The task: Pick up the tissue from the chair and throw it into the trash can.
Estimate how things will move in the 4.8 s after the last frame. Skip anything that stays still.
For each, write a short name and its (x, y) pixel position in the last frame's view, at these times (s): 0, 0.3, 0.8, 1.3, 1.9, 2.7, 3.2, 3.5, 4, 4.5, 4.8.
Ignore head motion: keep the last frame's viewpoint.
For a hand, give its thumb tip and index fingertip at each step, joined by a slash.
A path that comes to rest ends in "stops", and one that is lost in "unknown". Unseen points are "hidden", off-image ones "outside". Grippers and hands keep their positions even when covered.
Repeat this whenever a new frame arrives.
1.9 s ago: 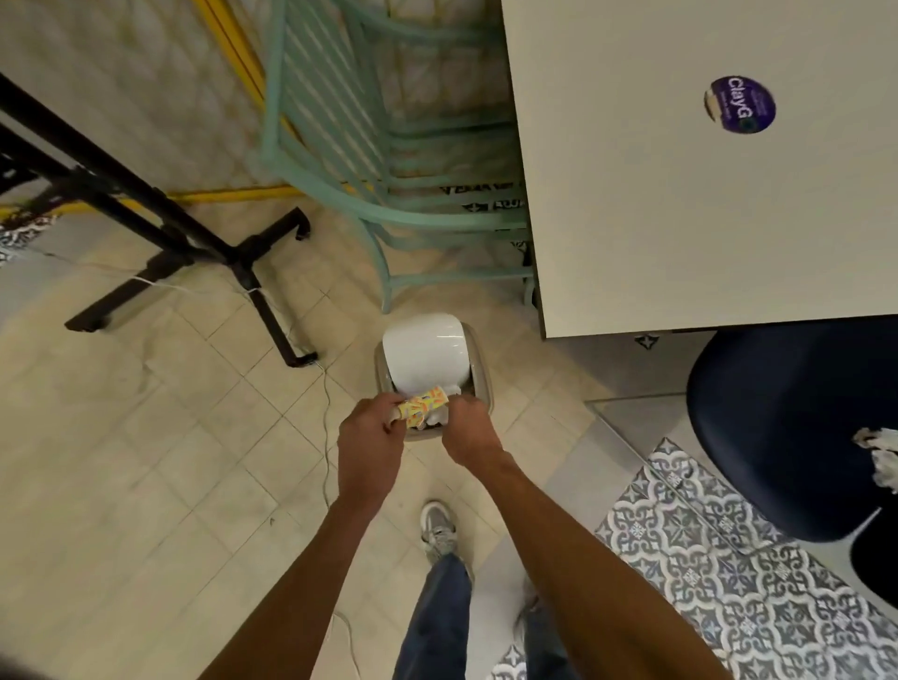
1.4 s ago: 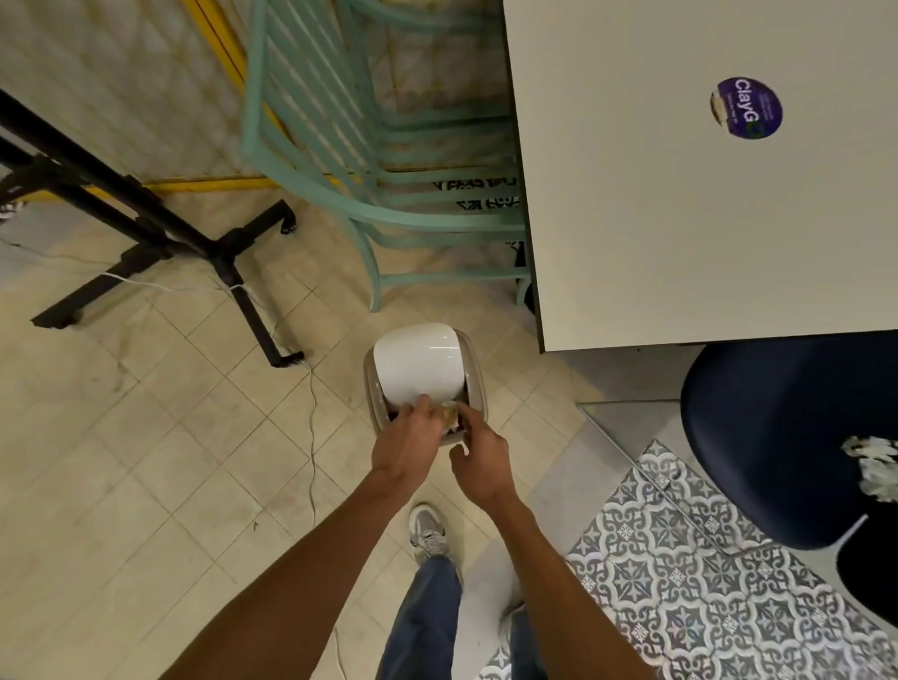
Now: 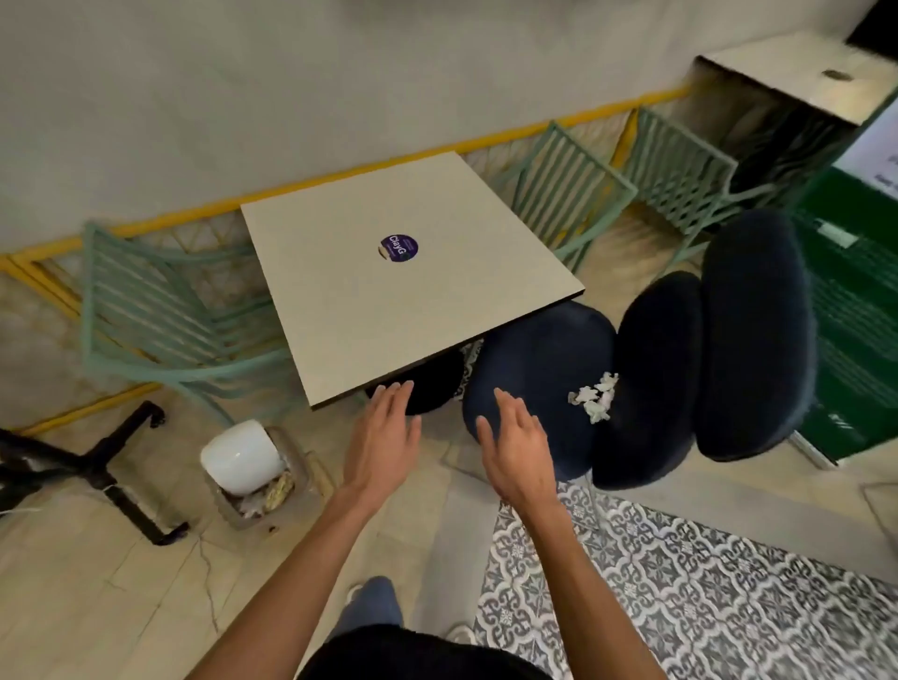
crumpled white tissue: (584, 395) (584, 395) (584, 395) (584, 395) (591, 397) (579, 368) (531, 340) (445, 375) (288, 468) (242, 502) (256, 495)
crumpled white tissue: (596, 412) (596, 412) (596, 412) (596, 412) (599, 407) (598, 386) (566, 338) (487, 352) (348, 411) (259, 463) (254, 465)
left hand: (414, 418)/(405, 384) (508, 402)/(504, 372) (585, 362)/(589, 346) (594, 362)/(599, 355) (595, 395)/(604, 393) (580, 358)/(585, 360) (533, 336)/(537, 323) (445, 372)/(447, 361) (287, 473)/(277, 465) (232, 507)/(236, 495) (240, 504)/(245, 491)
right hand: (483, 420)/(500, 394) (573, 417)/(590, 399) (623, 387)/(637, 381) (611, 387)/(620, 385) (595, 405)/(595, 406) (604, 393)/(599, 389) (568, 346)/(566, 343) (491, 361)/(489, 360) (362, 421)/(358, 418) (283, 479)/(269, 473) (271, 485)/(265, 474)

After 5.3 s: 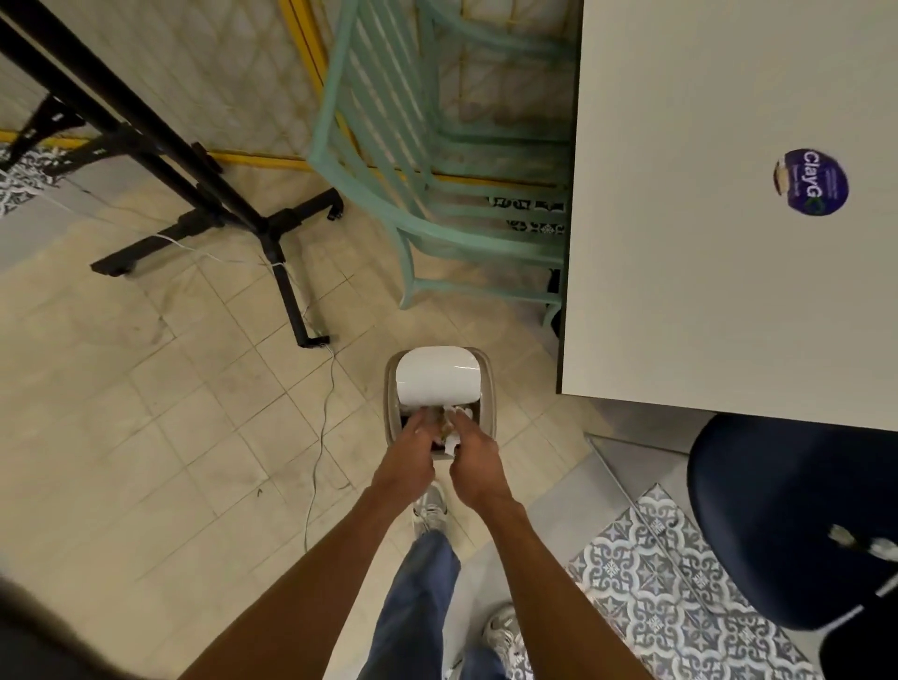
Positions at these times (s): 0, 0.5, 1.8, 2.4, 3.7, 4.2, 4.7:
crumpled white tissue: (884, 550) (884, 550) (884, 550) (855, 552) (862, 529) (847, 554) (754, 562)
crumpled white tissue: outside outside outside outside (834, 508) (813, 522) (712, 537)
left hand: (424, 455)/(442, 410) (544, 482)/(558, 460) outside (839, 541)/(845, 542) (872, 523)/(862, 503) (849, 543)/(845, 525) (741, 562)/(737, 544)
right hand: (463, 456)/(449, 413) (625, 491)/(622, 461) outside (866, 566)/(864, 556) (890, 555)/(879, 545) (862, 572)/(869, 561) (766, 583)/(775, 576)

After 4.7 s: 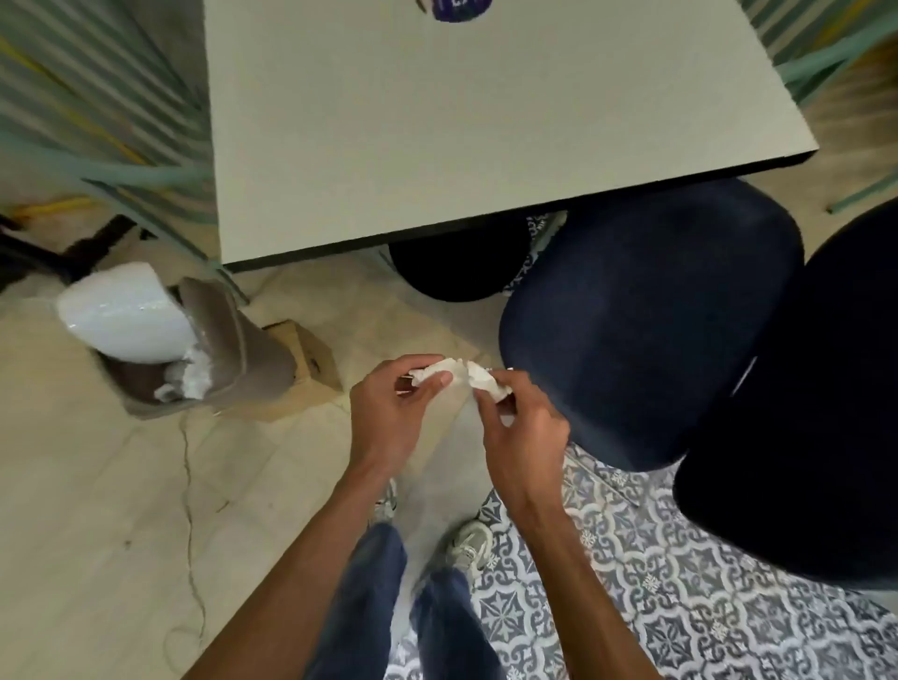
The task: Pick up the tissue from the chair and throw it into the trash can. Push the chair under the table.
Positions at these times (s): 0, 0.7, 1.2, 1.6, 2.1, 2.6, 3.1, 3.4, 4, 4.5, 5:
crumpled white tissue: (485, 380) (141, 407) (145, 360) hidden hidden hidden hidden hidden hidden hidden hidden
crumpled white tissue: (441, 372) (107, 419) hidden hidden hidden hidden hidden hidden hidden hidden hidden
white trash can lid: (126, 314) (126, 314) (126, 314) (126, 314) (126, 314) (126, 314) (126, 314) (130, 318) (146, 344) stops
left hand: (446, 375)/(441, 360) (102, 426)/(102, 407) (141, 423)/(148, 398) (181, 397)/(169, 366) (181, 392)/(162, 350) (119, 430)/(122, 388) (97, 398)/(102, 372) (90, 382)/(54, 335) (97, 400)/(61, 349) (59, 461)/(13, 396) outside
right hand: (483, 391)/(489, 379) (171, 411)/(170, 411) (174, 382)/(163, 369) (187, 377)/(186, 373) (183, 373)/(186, 366) (181, 394)/(179, 376) (164, 386)/(169, 389) (121, 333)/(113, 303) (151, 363)/(141, 318) (126, 436)/(146, 380) outside

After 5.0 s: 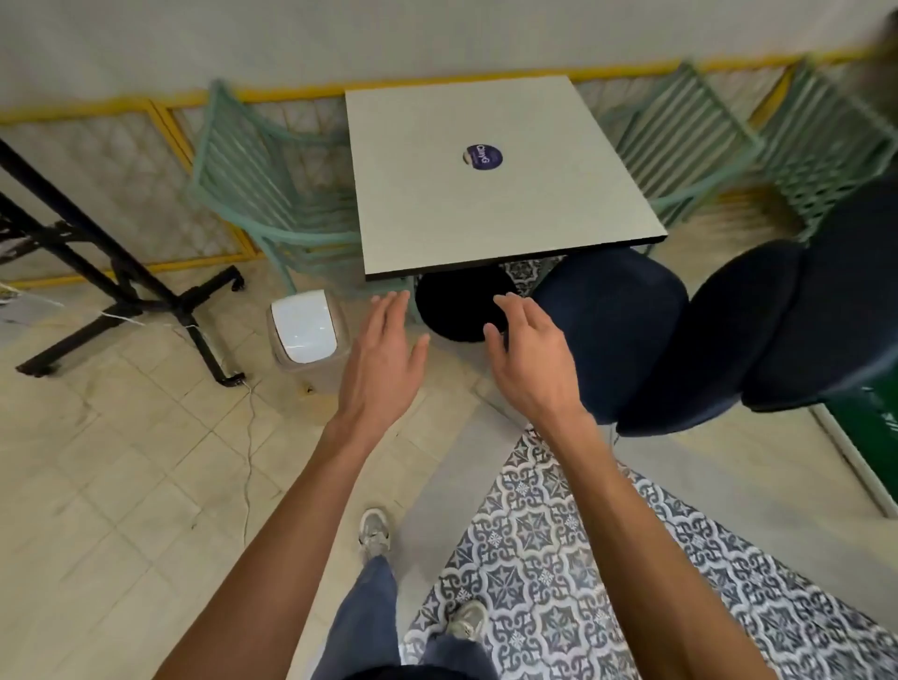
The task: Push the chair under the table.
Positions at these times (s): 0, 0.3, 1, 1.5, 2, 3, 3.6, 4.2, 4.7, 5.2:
navy blue padded chair: (666, 336) (666, 336) (666, 336) (666, 336) (666, 336) (635, 328) (638, 353) (608, 391) (581, 379) (544, 359)
left hand: (422, 334)/(400, 293) (532, 312)/(510, 261) (806, 203)/(781, 164) (879, 233)/(848, 207) outside/(871, 267) outside/(895, 315) outside outside/(861, 473) (831, 402)/(809, 439) (703, 354)/(709, 380)
right hand: (492, 322)/(502, 298) (637, 302)/(648, 271) outside outside outside/(894, 240) outside outside outside (890, 366)/(882, 381) (788, 318)/(783, 331)

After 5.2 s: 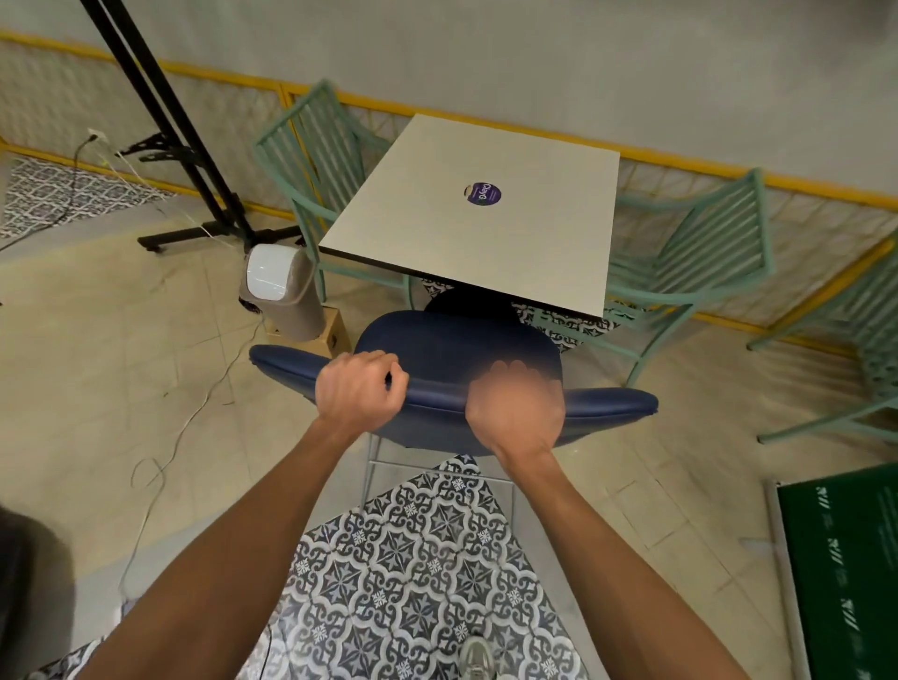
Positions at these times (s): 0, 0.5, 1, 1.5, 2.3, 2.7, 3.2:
navy blue padded chair: (452, 388) (434, 366) (436, 352) (425, 359) (443, 370) (444, 349) (444, 340)
left hand: (390, 368)/(378, 390) (361, 326)/(353, 338) (355, 301)/(344, 311) (324, 302)/(311, 309) (335, 296)/(327, 311) (344, 263)/(339, 280) (345, 263)/(336, 279)
right hand: (497, 378)/(501, 395) (462, 337)/(467, 353) (460, 309)/(478, 335) (420, 331)/(437, 361) (479, 341)/(493, 363) (486, 304)/(496, 324) (476, 297)/(486, 321)

